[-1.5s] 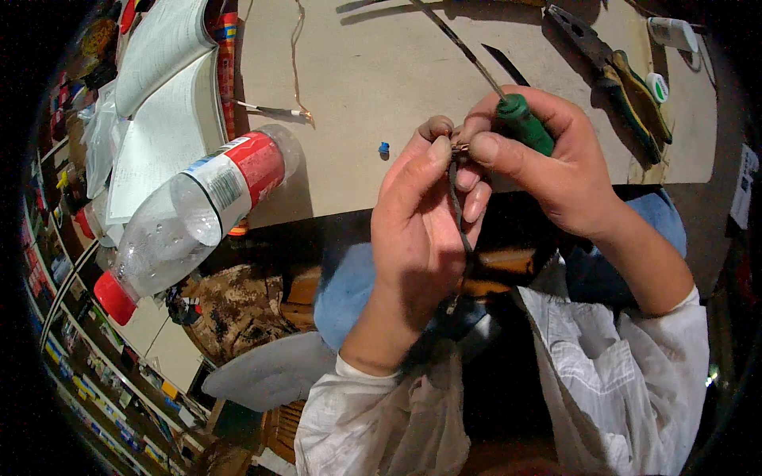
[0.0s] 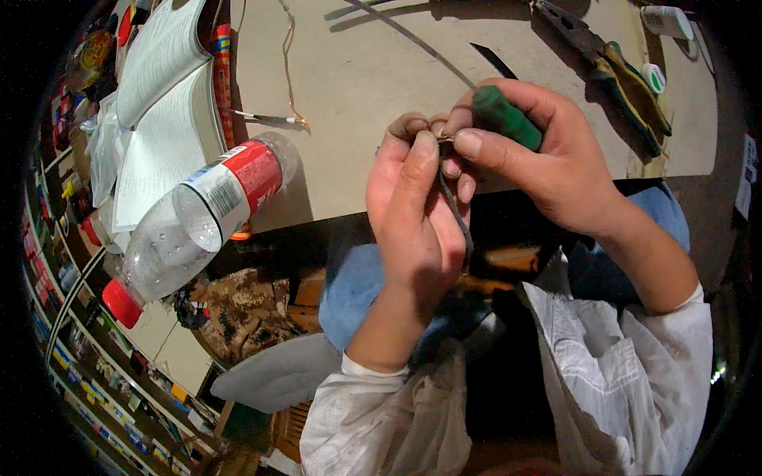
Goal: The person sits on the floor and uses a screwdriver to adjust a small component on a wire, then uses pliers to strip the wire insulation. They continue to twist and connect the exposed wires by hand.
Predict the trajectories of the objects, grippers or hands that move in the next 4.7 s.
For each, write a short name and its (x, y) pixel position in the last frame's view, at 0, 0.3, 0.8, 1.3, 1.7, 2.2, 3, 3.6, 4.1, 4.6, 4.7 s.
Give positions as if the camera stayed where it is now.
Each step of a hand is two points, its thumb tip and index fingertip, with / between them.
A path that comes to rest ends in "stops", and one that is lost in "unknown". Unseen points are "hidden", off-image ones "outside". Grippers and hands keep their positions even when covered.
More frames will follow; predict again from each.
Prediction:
green-handled screwdriver: (488, 101) (490, 99) (491, 101) (494, 92) (486, 96) (499, 87) (498, 89) (500, 85) (487, 94) (498, 87) (515, 110)
short black wire with copper end: (446, 188) (451, 203) (469, 148) (455, 194) (456, 195) (469, 127) (468, 180) (466, 185) (461, 133) (457, 189) (442, 188)
left hand: (420, 136)/(416, 117) (431, 144)/(417, 118) (456, 153)/(408, 127) (437, 134)/(433, 119) (437, 136)/(430, 126) (463, 134)/(415, 104) (456, 135)/(417, 106) (460, 137)/(429, 105) (447, 135)/(442, 110) (425, 133)/(407, 107) (410, 134)/(384, 107)
right hand: (466, 147)/(451, 130) (469, 152)/(457, 136) (484, 148)/(472, 155) (473, 140)/(463, 140) (474, 139)/(463, 144) (490, 120)/(495, 140) (486, 121)/(485, 139) (486, 134)/(479, 133) (478, 140)/(472, 130) (500, 103)/(486, 98) (521, 104)/(508, 108)

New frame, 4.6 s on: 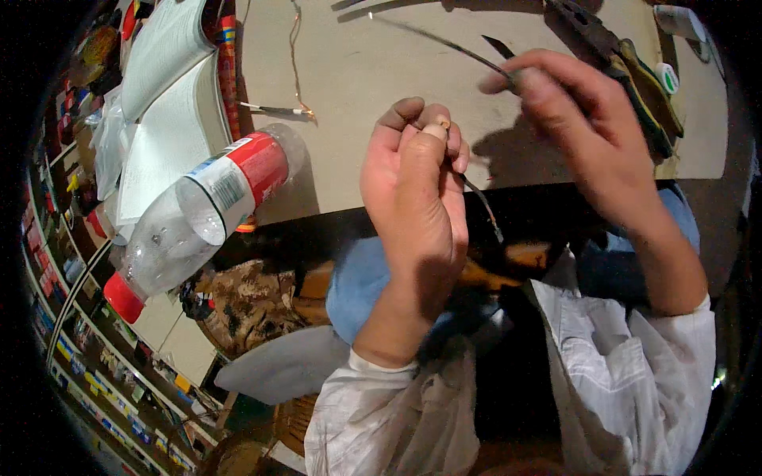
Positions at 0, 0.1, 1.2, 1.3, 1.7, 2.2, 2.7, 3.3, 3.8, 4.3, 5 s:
green-handled screwdriver: (513, 81) (530, 105) (584, 114) (585, 111) (587, 111) (589, 106) (590, 106) (566, 119) (565, 63) (523, 86) (519, 84)
short black wire with copper end: (469, 184) (453, 183) (434, 139) (436, 138) (440, 137) (448, 126) (444, 119) (493, 143) (480, 131) (493, 126) (485, 184)
left hand: (437, 127)/(418, 99) (422, 128)/(394, 99) (431, 147)/(379, 108) (432, 145)/(381, 107) (440, 146)/(391, 108) (447, 138)/(402, 103) (441, 130)/(400, 106) (471, 145)/(434, 114) (470, 143)/(425, 107) (484, 141)/(430, 106) (473, 132)/(417, 96)
right hand: (516, 98)/(500, 92) (537, 99)/(522, 103) (587, 134)/(575, 102) (589, 132)/(577, 101) (591, 131)/(582, 102) (591, 123)/(583, 94) (581, 126)/(573, 89) (569, 134)/(561, 98) (551, 100)/(542, 85) (511, 130)/(511, 129) (506, 131)/(506, 119)

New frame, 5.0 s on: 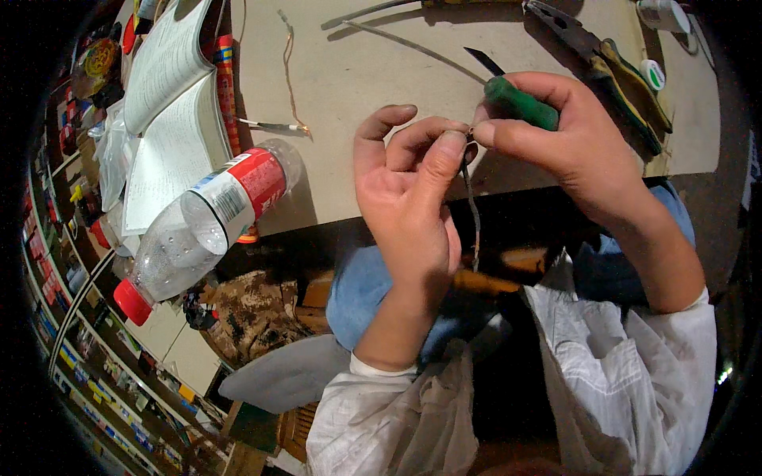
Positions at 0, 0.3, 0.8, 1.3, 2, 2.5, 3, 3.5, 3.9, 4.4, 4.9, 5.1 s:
green-handled screwdriver: (499, 92) (497, 90) (505, 78) (506, 78) (503, 80) (497, 89) (507, 89) (508, 97) (509, 107) (511, 93) (511, 89) (514, 84)
short black wire with copper end: (469, 190) (464, 185) (476, 125) (470, 122) (480, 127) (486, 138) (481, 137) (456, 127) (448, 128) (462, 137) (471, 138) (471, 138)
left hand: (454, 140)/(402, 109) (439, 138)/(413, 107) (479, 143)/(441, 106) (462, 138)/(447, 117) (471, 140)/(445, 120) (467, 141)/(414, 116) (467, 148)/(424, 124) (462, 148)/(419, 120) (453, 143)/(403, 117) (475, 157)/(415, 141) (486, 157)/(445, 135) (483, 153)/(443, 131)
right hand: (487, 138)/(488, 126) (486, 131)/(485, 125) (494, 110)/(488, 113) (494, 119)/(497, 123) (513, 128)/(494, 117) (508, 127)/(536, 152) (504, 137)/(517, 157) (484, 147)/(472, 134) (483, 146)/(475, 139) (493, 138)/(490, 129) (497, 128)/(491, 121) (499, 126)/(498, 116)

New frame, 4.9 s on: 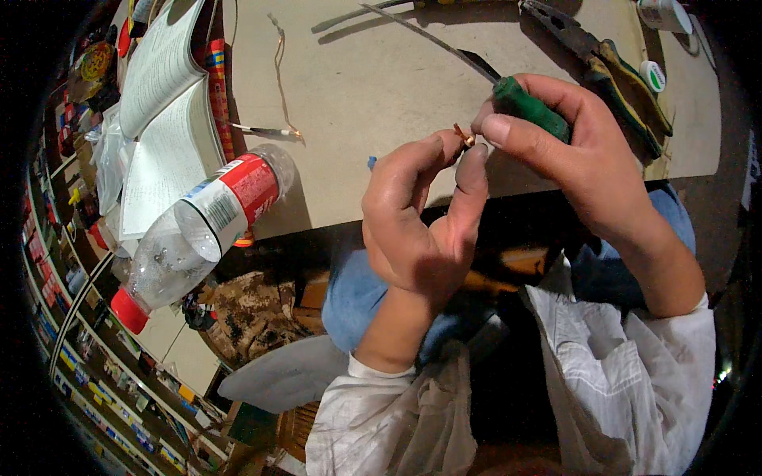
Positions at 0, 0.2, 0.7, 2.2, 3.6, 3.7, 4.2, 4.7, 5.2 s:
green-handled screwdriver: (507, 92) (510, 87) (505, 103) (499, 110) (500, 119) (498, 120) (490, 123) (502, 115) (499, 121)
short black wire with copper end: (466, 143) (466, 142) (469, 161) (487, 150) (475, 152) (472, 153) (467, 162) (468, 153) (471, 156)
left hand: (481, 162)/(438, 140) (478, 158)/(436, 136) (486, 158)/(446, 133) (478, 165)/(418, 127) (460, 165)/(396, 140) (461, 166)/(396, 144) (450, 168)/(393, 153) (454, 168)/(393, 149) (450, 169)/(391, 145)
right hand: (492, 133)/(487, 124) (494, 130)/(493, 119) (497, 139)/(501, 137) (507, 145)/(503, 143) (491, 159)/(492, 156) (491, 160)/(490, 155) (482, 163)/(483, 164) (489, 153)/(484, 155) (489, 165)/(488, 161)

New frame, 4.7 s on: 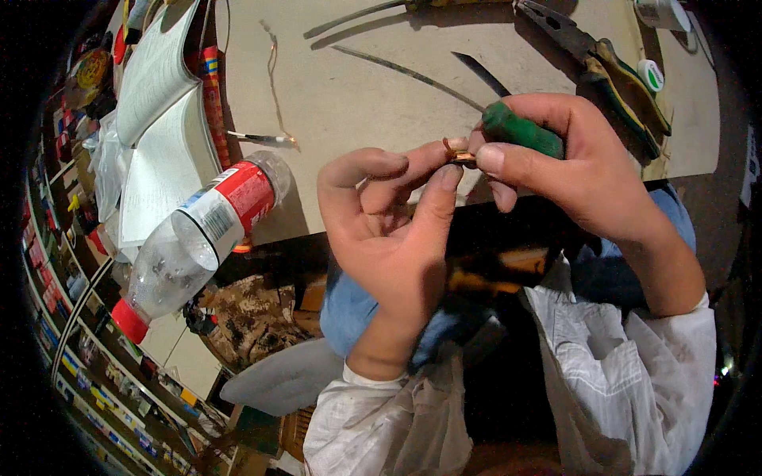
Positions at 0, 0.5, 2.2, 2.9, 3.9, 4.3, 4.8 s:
green-handled screwdriver: (497, 119) (494, 126) (490, 123) (476, 131) (478, 139) (487, 123) (482, 138)
short black wire with copper end: (462, 158) (466, 161) (461, 160) (448, 151) (453, 152) (457, 140) (455, 144)
left hand: (448, 174)/(386, 156) (445, 175)/(384, 151) (444, 165)/(415, 137) (436, 162)/(422, 164) (436, 158)/(405, 163) (444, 153)/(426, 130) (443, 155)/(441, 140)
right hand: (483, 159)/(479, 160) (484, 171)/(483, 166) (477, 164)/(477, 167) (463, 172)/(461, 169) (462, 175)/(459, 169) (465, 161)/(464, 145) (470, 169)/(482, 160)

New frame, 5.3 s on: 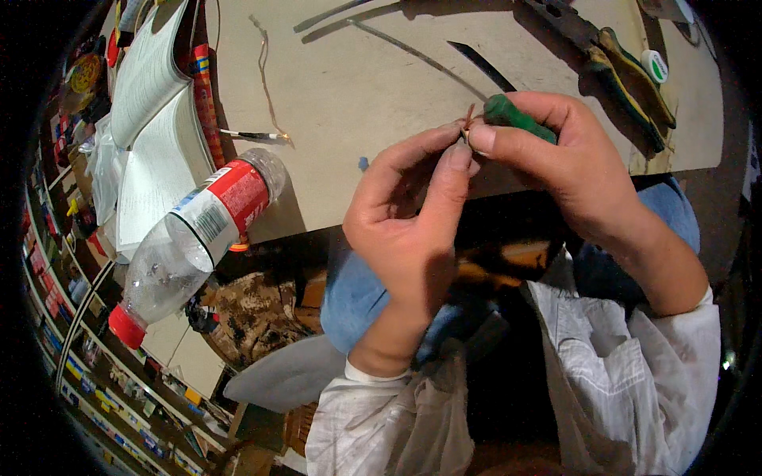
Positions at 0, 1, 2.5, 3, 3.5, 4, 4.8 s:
green-handled screwdriver: (498, 109) (498, 115) (493, 113) (495, 106) (497, 104) (486, 120) (481, 123)
short black wire with copper end: (466, 133) (462, 141) (471, 137) (469, 138) (467, 131) (460, 140) (452, 146)
left hand: (459, 155)/(448, 131) (451, 157)/(445, 138) (470, 155)/(446, 138) (457, 153)/(450, 135) (457, 151)/(430, 120) (451, 147)/(408, 112) (440, 150)/(417, 124)
right hand: (483, 143)/(471, 140) (479, 149)/(471, 138) (483, 148)/(476, 141) (486, 146)/(477, 139) (485, 142)/(480, 133) (489, 154)/(490, 138) (482, 154)/(482, 139)

